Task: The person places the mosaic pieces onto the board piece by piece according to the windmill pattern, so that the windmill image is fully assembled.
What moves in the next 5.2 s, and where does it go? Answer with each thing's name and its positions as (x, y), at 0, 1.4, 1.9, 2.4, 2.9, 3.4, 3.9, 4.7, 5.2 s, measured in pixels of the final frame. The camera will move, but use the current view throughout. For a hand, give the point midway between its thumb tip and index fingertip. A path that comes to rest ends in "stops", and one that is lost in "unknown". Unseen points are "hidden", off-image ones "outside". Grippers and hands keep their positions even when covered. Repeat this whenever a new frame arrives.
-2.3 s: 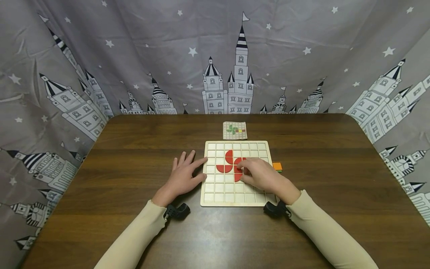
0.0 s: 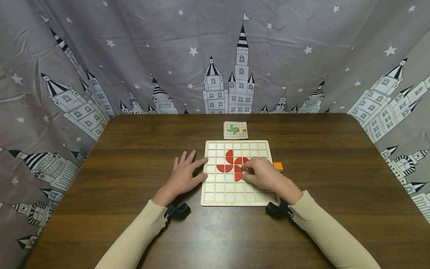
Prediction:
right hand: (234, 173) (235, 172) (234, 172) (234, 173) (234, 172) (234, 172) (241, 166) (274, 172) (277, 188)

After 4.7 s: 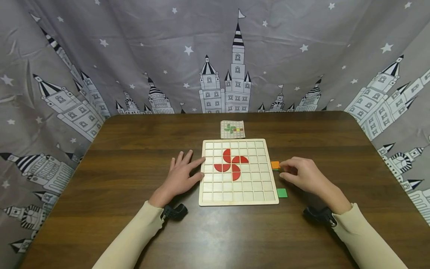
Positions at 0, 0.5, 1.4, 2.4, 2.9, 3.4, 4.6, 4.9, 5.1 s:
green square mosaic piece: (282, 193) (282, 193) (282, 193) (282, 194) (283, 191) (283, 184) (263, 171) (258, 169) (254, 168)
right hand: (272, 172) (274, 187) (271, 192) (272, 194) (273, 192) (272, 186) (253, 172) (249, 170) (245, 169)

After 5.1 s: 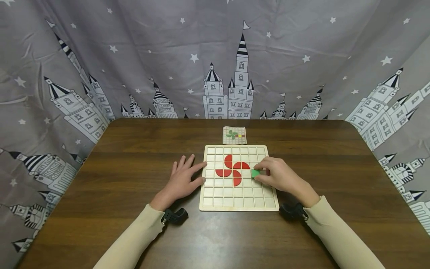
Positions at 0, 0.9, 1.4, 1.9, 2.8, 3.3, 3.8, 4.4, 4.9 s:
green square mosaic piece: (255, 173) (247, 173) stops
right hand: (246, 174) (238, 174) (237, 174) (237, 174) (242, 174) stops

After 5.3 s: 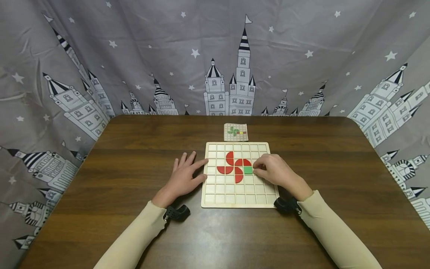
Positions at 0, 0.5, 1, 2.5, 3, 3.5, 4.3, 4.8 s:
right hand: (245, 170) (257, 165) (266, 167) (268, 168) (268, 169) (269, 169) (266, 168) (260, 168)

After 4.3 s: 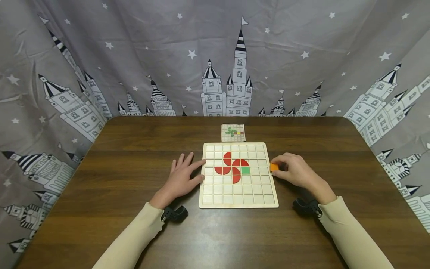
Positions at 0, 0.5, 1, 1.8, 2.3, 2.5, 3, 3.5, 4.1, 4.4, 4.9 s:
orange square mosaic piece: (274, 167) (268, 167) (259, 166) (255, 169) stops
right hand: (263, 168) (258, 168) (249, 168) (246, 170) stops

